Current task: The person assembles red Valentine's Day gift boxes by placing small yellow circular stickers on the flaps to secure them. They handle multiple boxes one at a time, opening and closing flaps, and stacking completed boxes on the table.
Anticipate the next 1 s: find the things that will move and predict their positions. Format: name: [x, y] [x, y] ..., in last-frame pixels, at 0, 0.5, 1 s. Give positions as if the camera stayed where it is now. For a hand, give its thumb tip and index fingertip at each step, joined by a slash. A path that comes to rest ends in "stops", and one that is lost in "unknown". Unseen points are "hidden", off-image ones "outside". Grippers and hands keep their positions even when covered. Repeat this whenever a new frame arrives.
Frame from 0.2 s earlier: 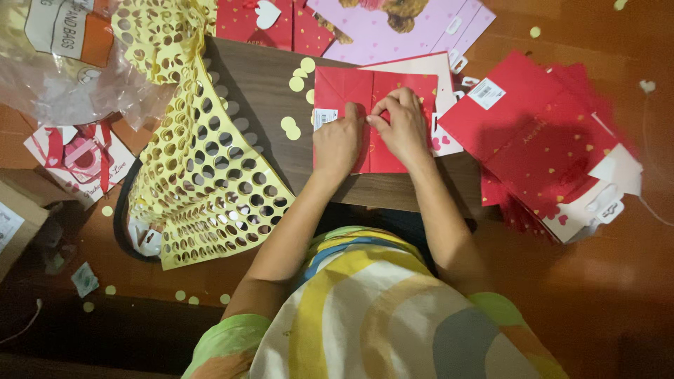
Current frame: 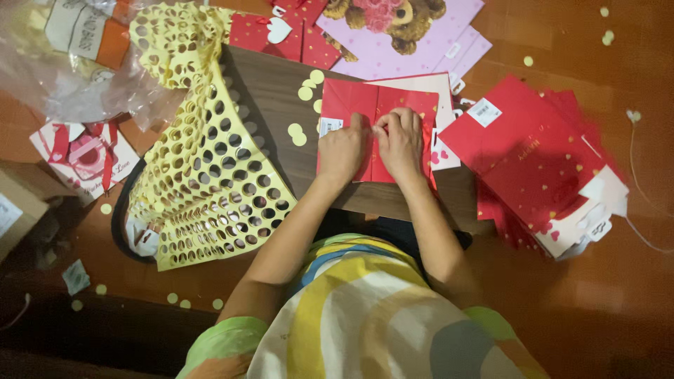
left hand: [368, 126]/[357, 122] [369, 125]/[361, 121] [388, 118]/[370, 114]
right hand: [373, 125]/[381, 122] [379, 129]/[384, 129] [391, 125]/[396, 124]

